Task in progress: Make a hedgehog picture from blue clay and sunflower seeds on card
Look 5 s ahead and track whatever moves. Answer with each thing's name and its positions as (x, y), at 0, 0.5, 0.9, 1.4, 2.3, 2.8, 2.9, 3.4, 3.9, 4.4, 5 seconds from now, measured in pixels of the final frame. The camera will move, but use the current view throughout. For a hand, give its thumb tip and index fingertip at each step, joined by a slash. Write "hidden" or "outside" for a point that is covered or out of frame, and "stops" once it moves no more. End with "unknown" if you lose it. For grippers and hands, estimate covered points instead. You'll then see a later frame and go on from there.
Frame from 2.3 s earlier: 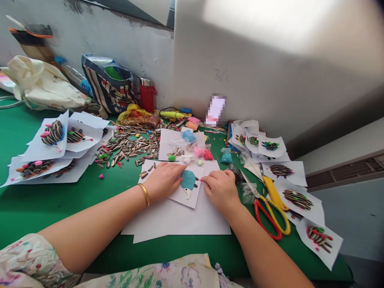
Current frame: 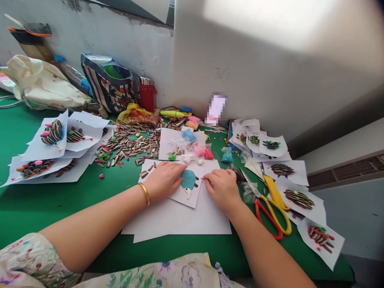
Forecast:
white card with blue clay hedgehog: (187, 182) (190, 184) (191, 185) (191, 185) (191, 185) (195, 184) stops
pink clay modelling tool: (203, 178) (213, 170) (220, 174) (230, 181) hidden hidden hidden (231, 180) hidden hidden (233, 181)
left hand: (181, 178)/(188, 169) (188, 195)/(193, 172) (188, 197)/(193, 172) (188, 196)/(194, 172) (187, 184)/(193, 171) (182, 183)/(191, 181) (182, 185)/(191, 183) (188, 190)/(192, 179) (188, 201)/(195, 172) (184, 180)/(187, 164) (135, 157)/(123, 140)
right hand: (207, 178)/(204, 180) (221, 176)/(213, 167) (207, 182)/(197, 178) (205, 183)/(194, 176) (209, 184)/(197, 170) (214, 185)/(203, 175) (215, 185)/(203, 175) (208, 183)/(197, 173) (212, 184)/(203, 171) stops

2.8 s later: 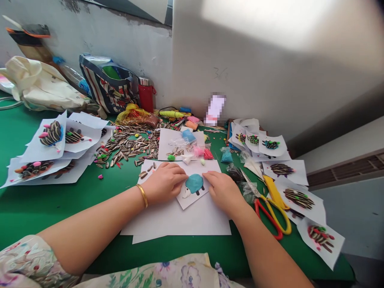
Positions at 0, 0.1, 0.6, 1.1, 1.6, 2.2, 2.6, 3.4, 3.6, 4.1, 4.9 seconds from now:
bag of brown clay: (152, 121) (152, 121) (152, 121) (152, 121) (152, 121) (152, 121) (152, 121) (152, 121) (151, 119) (157, 112) (208, 148)
left hand: (181, 183)/(190, 181) (181, 185)/(190, 183) (187, 191)/(191, 179) (187, 201)/(195, 173) (183, 181)/(187, 165) (134, 158)/(122, 141) (153, 144)/(150, 135) (146, 127)/(140, 133) (148, 124)/(146, 124) (161, 117)/(153, 112) (150, 141)/(141, 128)

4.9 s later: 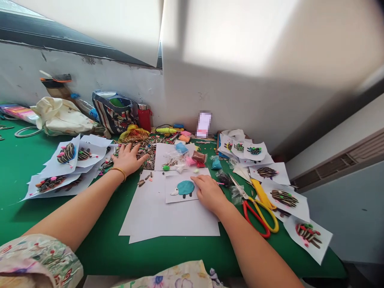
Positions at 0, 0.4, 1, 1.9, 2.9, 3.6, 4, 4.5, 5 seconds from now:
pink clay modelling tool: (221, 184) (221, 184) (220, 184) (220, 184) (216, 183) (209, 184) (209, 184) (212, 183) (215, 184)
small handful of sunflower seeds: hidden hidden (130, 145) (137, 140) (168, 164) (169, 169) (170, 169) hidden hidden
striped sunflower seed: hidden hidden hidden hidden hidden hidden (168, 169) (179, 180) (183, 180)
left hand: (148, 154)/(141, 145) (149, 153)/(147, 151) (128, 134)/(131, 138) (138, 137)/(140, 144) (175, 165)/(173, 168) (173, 173)/(176, 171) (173, 173)/(175, 171) (175, 176)/(173, 176) (177, 178)/(175, 172)
right hand: (201, 189)/(191, 178) (201, 188)/(191, 178) (201, 189)/(191, 178) (200, 187)/(191, 181) (195, 188)/(187, 183) (174, 170)/(169, 167) (178, 171)/(176, 171) (186, 181)/(184, 180) (189, 181)/(185, 180)

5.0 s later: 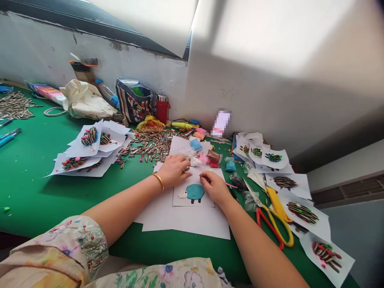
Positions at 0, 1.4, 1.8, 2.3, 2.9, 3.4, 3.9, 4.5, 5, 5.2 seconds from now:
pink clay modelling tool: (230, 186) (222, 181) (222, 181) (220, 181) (204, 186) (195, 204) (193, 205) (188, 206) stops
striped sunflower seed: (201, 177) (190, 184) (191, 182) (195, 171) stops
left hand: (191, 173)/(189, 167) (186, 177)/(189, 174) (185, 177)/(190, 173) (183, 179)/(195, 182) (187, 181)/(191, 178) stops
right hand: (202, 178)/(199, 177) (196, 186)/(191, 187) (197, 185)/(193, 186) (224, 176)/(221, 175) (208, 188)/(205, 188) (193, 201)/(188, 200) (190, 201)/(187, 201) (188, 202)/(186, 204) stops

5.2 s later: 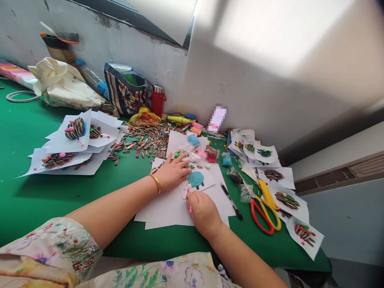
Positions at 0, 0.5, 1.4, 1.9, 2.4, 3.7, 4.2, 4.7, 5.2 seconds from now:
pink clay modelling tool: (190, 202) (190, 203) (189, 203) (190, 205) (201, 200) hidden hidden (223, 175) (223, 175)
striped sunflower seed: (199, 166) (199, 166) (199, 166) (199, 166) (199, 166) (203, 174) (202, 174) (195, 174) (194, 182)
right hand: (190, 198)/(188, 202) (190, 198)/(188, 200) (191, 199)/(188, 200) (190, 201)/(187, 203) (197, 195)/(194, 196) (205, 175)/(205, 177) (205, 171)/(201, 170) (198, 175)/(196, 176) (196, 181)/(194, 183)

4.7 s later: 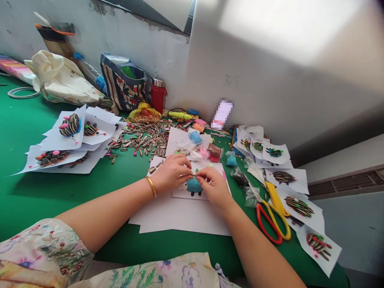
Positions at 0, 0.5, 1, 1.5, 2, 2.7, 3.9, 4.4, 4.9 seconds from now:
striped sunflower seed: (194, 176) (193, 183) (191, 185) stops
striped sunflower seed: hidden hidden hidden hidden hidden (196, 170) (192, 181) stops
left hand: (194, 176)/(191, 177) (185, 174)/(185, 177) (185, 174)/(185, 177) (186, 171)/(186, 173) (190, 167)/(190, 168) (194, 169)/(194, 172) (181, 173)/(186, 177) (179, 176)/(187, 183) (180, 177)/(187, 184)
right hand: (198, 177)/(196, 178) (196, 182)/(193, 184) (194, 183)/(192, 185) (199, 182)/(195, 179) (209, 175)/(202, 173) (201, 174)/(197, 170) (195, 178)/(192, 180) stops

